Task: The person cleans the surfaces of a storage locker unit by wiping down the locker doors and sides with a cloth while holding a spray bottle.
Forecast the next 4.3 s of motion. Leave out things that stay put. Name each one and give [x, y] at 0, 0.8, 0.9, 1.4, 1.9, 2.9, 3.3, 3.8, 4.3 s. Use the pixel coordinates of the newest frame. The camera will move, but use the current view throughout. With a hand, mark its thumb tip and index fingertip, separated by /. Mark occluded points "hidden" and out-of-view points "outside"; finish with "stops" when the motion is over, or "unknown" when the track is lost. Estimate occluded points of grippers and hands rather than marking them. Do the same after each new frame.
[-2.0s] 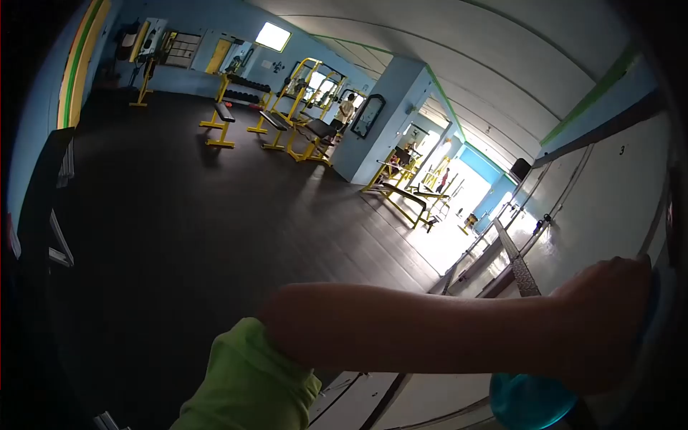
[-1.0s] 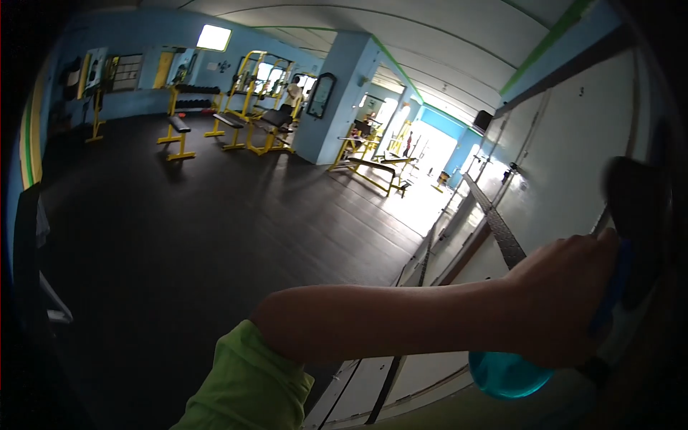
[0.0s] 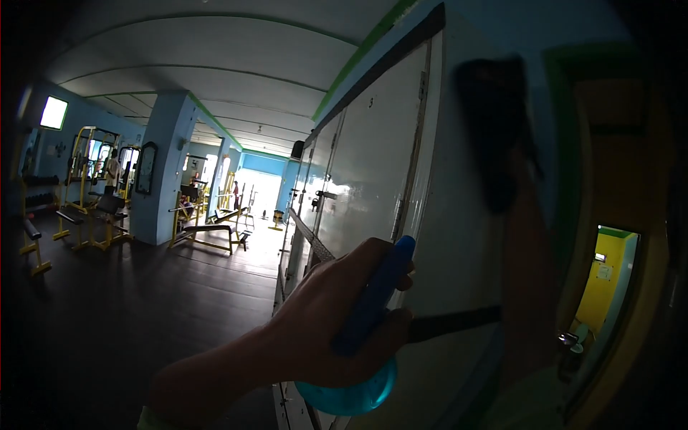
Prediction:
teal spray bottle with blue trigger: [358, 344] [315, 415] [294, 426] outside outside outside outside outside outside
dark blue and grey cloth: [495, 124] [415, 288] [418, 293] [431, 306] [457, 368] [432, 406] outside outside [430, 424]
left hand: [398, 321]/[414, 258] [349, 404]/[356, 362] [327, 419]/[334, 382] outside/[317, 402] outside/[361, 428] outside outside outside outside
right hand: [464, 121]/[486, 89] [393, 278]/[407, 236] [395, 286]/[411, 247] [431, 286]/[464, 253] [454, 351]/[482, 326] [422, 388]/[456, 369] outside/[399, 424] outside [425, 417]/[440, 404]

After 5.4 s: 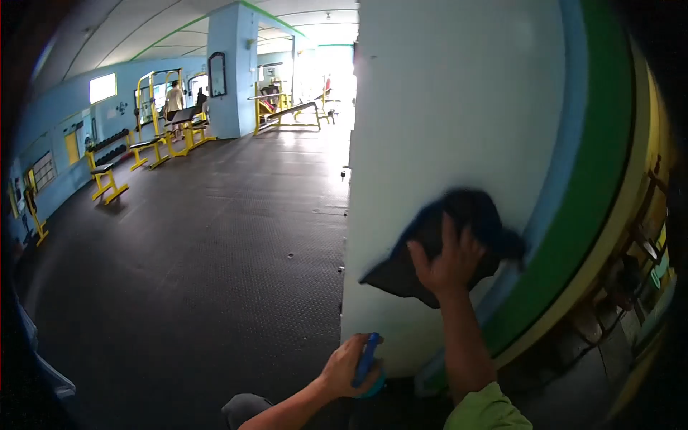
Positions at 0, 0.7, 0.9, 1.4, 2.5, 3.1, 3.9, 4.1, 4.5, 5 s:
teal spray bottle with blue trigger: [369, 371] [356, 376] [348, 362] [350, 384] [370, 403] [370, 406] [362, 406] stops
dark blue and grey cloth: [446, 245] [454, 269] [429, 207] [428, 228] [444, 300] [424, 322] [373, 368] [400, 363] [380, 370] [369, 362]
left hand: [379, 365]/[374, 340] [364, 369]/[360, 351] [361, 363]/[359, 347] [362, 377]/[356, 356] [379, 395]/[375, 375] [379, 402]/[371, 378] [369, 404]/[361, 383] [367, 404]/[360, 383] [376, 404]/[369, 384] [369, 406]/[362, 388]
right hand: [411, 237]/[445, 202] [418, 260]/[449, 233] [385, 209]/[415, 175] [369, 233]/[395, 201] [416, 296]/[445, 278] [385, 324]/[407, 311] [360, 375]/[362, 364] [384, 370]/[392, 356] [364, 375]/[371, 362] [333, 366]/[340, 357]

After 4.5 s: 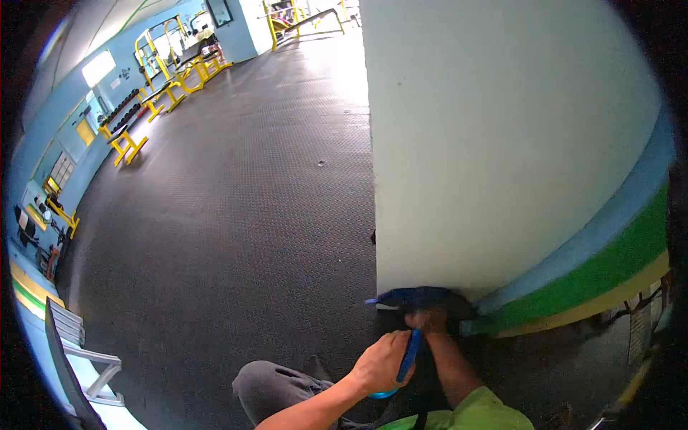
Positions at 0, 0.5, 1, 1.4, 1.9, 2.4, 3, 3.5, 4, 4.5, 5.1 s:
teal spray bottle with blue trigger: [398, 371] [395, 367] [382, 370] [374, 364] [373, 365] [381, 373] [302, 353] [69, 386] hidden [67, 57] outside
dark blue and grey cloth: [424, 302] [411, 291] [395, 291] [461, 296] [412, 310] [388, 312] [320, 293] [90, 305] [59, 99] [133, 22] outside
left hand: [414, 362]/[409, 333] [405, 363]/[399, 338] [391, 364]/[389, 342] [384, 361]/[377, 338] [382, 363]/[377, 338] [386, 379]/[387, 349] [321, 337]/[317, 303] unknown
right hand: [405, 308]/[414, 292] [369, 296]/[378, 284] [359, 292]/[375, 284] [442, 288]/[450, 290] [436, 300]/[430, 295] [403, 305]/[401, 298] [334, 318]/[325, 297] [100, 342]/[106, 318] [87, 96]/[110, 89] [157, 26]/[159, 34] outside

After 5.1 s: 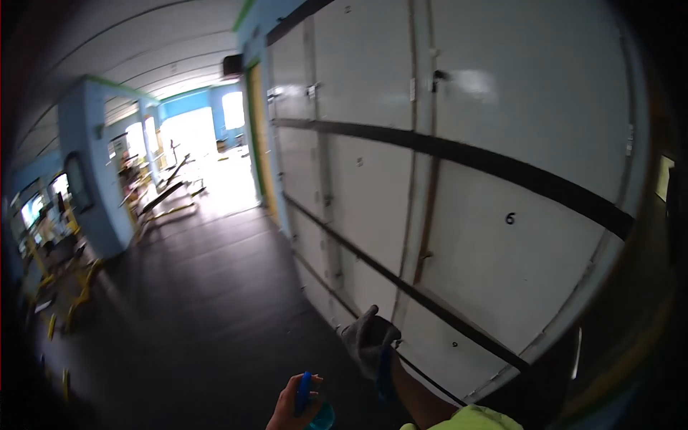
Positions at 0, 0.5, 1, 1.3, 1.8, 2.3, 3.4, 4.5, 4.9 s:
teal spray bottle with blue trigger: [313, 406] [323, 262] [492, 88] [511, 43] [356, 75] [344, 162] [349, 197] [332, 218] [314, 243]
dark blue and grey cloth: [372, 344] [534, 317] [655, 163] [635, 74] outside [623, 63] [467, 118] [426, 166] [610, 305]
left hand: [312, 397]/[313, 376] [344, 256]/[357, 223] [522, 48]/[520, 39] outside [367, 46]/[366, 33] [346, 156]/[344, 130] [352, 197]/[358, 176] [333, 216]/[342, 203] [315, 257]/[319, 246]
right hand: [380, 344]/[360, 335] [588, 304]/[590, 280] unknown

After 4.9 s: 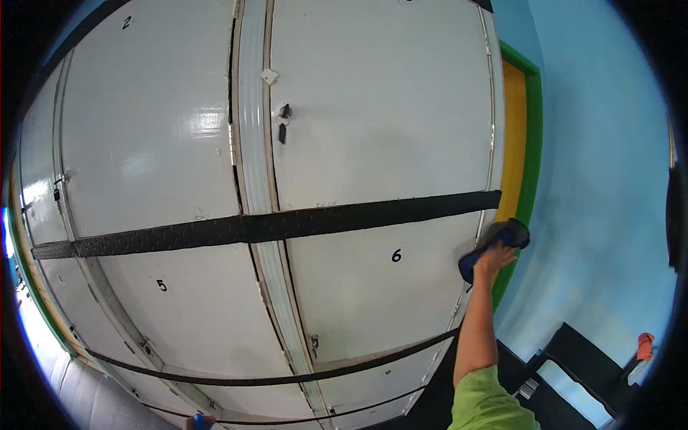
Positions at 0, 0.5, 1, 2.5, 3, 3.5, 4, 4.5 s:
teal spray bottle with blue trigger: [200, 422] outside outside outside outside outside outside outside
dark blue and grey cloth: [492, 247] [333, 290] [374, 308] [396, 359] [343, 380] [310, 393] [370, 385] [351, 389]
left hand: outside/[207, 420] outside/[298, 416] outside/[322, 429] outside outside outside outside outside/[355, 429]
right hand: [488, 242]/[499, 237] [327, 301]/[336, 281] [346, 324]/[350, 316] [372, 362]/[383, 357] [307, 392]/[321, 381] [302, 401]/[302, 385] [363, 389]/[371, 375] [346, 398]/[352, 390]

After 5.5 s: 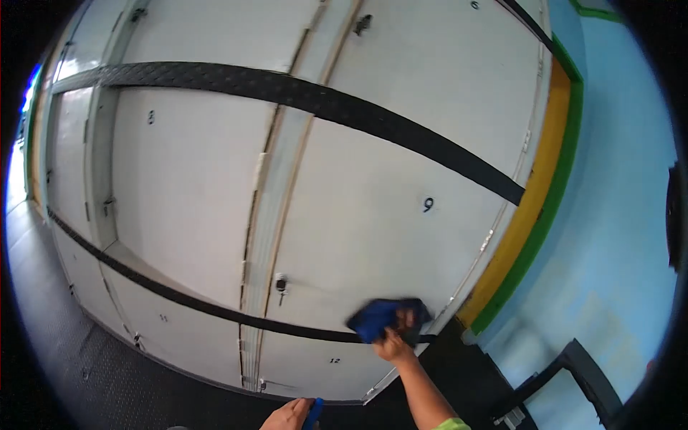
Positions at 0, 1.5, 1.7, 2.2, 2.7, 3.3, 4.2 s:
teal spray bottle with blue trigger: [313, 415] [308, 422] [307, 425] outside [291, 419] stops
dark blue and grey cloth: [388, 319] [314, 238] [253, 242] [327, 304] [297, 330] [333, 360] [356, 374]
left hand: outside/[307, 400] outside/[306, 400] [319, 429]/[309, 399] outside/[303, 404] [300, 426]/[289, 396] [301, 417]/[295, 394] [303, 421]/[295, 400]
right hand: [378, 330]/[388, 310] [293, 264]/[298, 251] [244, 283]/[241, 264] [313, 333]/[310, 323] [276, 349]/[277, 339] [327, 368]/[336, 353] [349, 374]/[369, 364]

